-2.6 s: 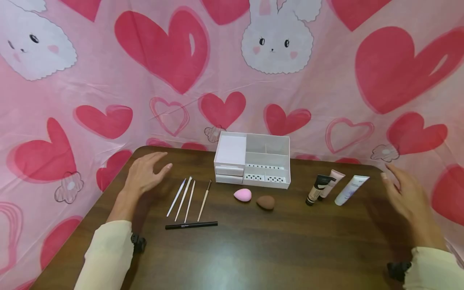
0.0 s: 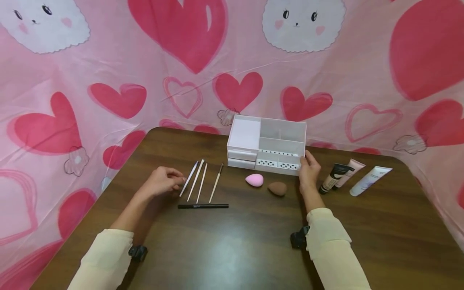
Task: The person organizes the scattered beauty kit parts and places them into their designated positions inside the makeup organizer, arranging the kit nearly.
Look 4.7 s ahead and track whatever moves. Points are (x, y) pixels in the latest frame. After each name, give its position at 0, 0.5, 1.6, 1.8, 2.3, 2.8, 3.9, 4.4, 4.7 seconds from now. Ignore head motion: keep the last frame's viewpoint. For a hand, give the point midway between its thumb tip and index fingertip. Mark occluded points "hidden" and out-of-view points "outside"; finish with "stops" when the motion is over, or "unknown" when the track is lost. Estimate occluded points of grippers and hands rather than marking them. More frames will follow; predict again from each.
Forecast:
white makeup brush with lilac tint: (188, 179) (188, 179) (188, 179) (189, 179) (189, 176) (192, 171) (205, 157) (215, 149) (218, 144)
left hand: (183, 180) (184, 185) (181, 191) (182, 192) (183, 189) (185, 185) (199, 171) (210, 161) (214, 155)

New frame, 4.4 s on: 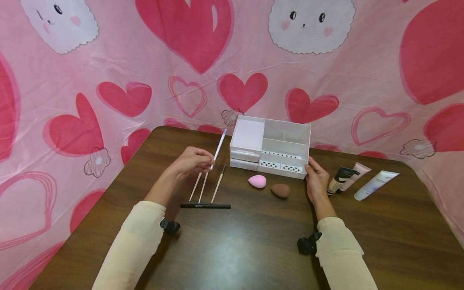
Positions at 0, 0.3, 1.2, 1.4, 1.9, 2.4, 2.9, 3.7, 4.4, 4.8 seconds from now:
white makeup brush with lilac tint: (218, 149) (222, 144) (241, 131) (245, 130) (252, 130) (258, 132) (261, 135) stops
left hand: (213, 161) (217, 155) (239, 138) (243, 137) (251, 138) (256, 140) (259, 143) (260, 144) (256, 138) (250, 140)

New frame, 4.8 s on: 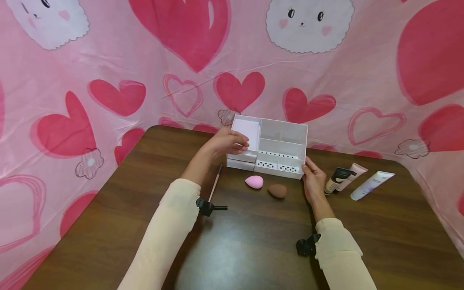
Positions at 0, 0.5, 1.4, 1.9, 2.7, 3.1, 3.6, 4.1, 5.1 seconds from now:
white makeup brush with fluffy tip: (195, 181) (195, 181) (195, 181) (195, 181) (195, 181) (195, 181) (194, 181) (194, 179) (202, 164)
left hand: (247, 141) (238, 148) (210, 158) (200, 169) (192, 190) (192, 189) (191, 189) (191, 187) (198, 171)

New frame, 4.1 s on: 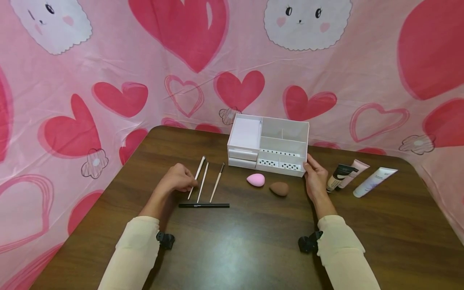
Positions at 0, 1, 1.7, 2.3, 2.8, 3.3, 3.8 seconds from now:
white makeup brush with fluffy tip: (196, 178) (203, 163) (214, 152) (224, 142) (233, 132) (241, 130) (248, 128)
left hand: (193, 186) (200, 170) (211, 159) (222, 148) (233, 137) (241, 134) (247, 132)

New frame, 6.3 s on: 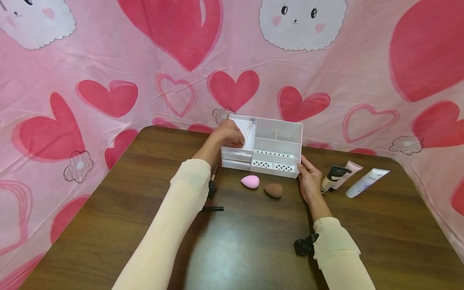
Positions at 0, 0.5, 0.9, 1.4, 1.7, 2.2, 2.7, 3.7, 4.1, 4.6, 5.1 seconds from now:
thin white makeup brush: hidden hidden hidden (195, 186) (195, 186) (195, 186) (196, 185) (199, 186) (198, 183) (201, 176) (205, 165)
left hand: (244, 144) (239, 137) (227, 136) (216, 153) (204, 166) (193, 188) (193, 197) (192, 199) (195, 198) (197, 188) (201, 178)

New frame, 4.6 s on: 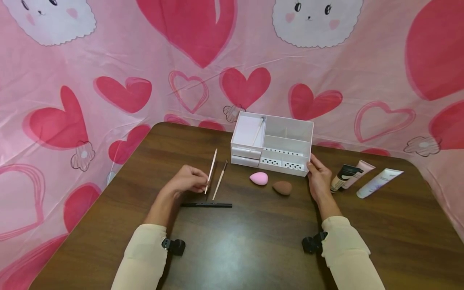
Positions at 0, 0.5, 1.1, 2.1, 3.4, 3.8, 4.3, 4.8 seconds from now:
thin white makeup brush: (211, 172) (215, 161) (220, 151) (233, 132) (247, 128) (250, 131) stops
left hand: (207, 183) (211, 173) (217, 162) (231, 140) (245, 137) (246, 140) stops

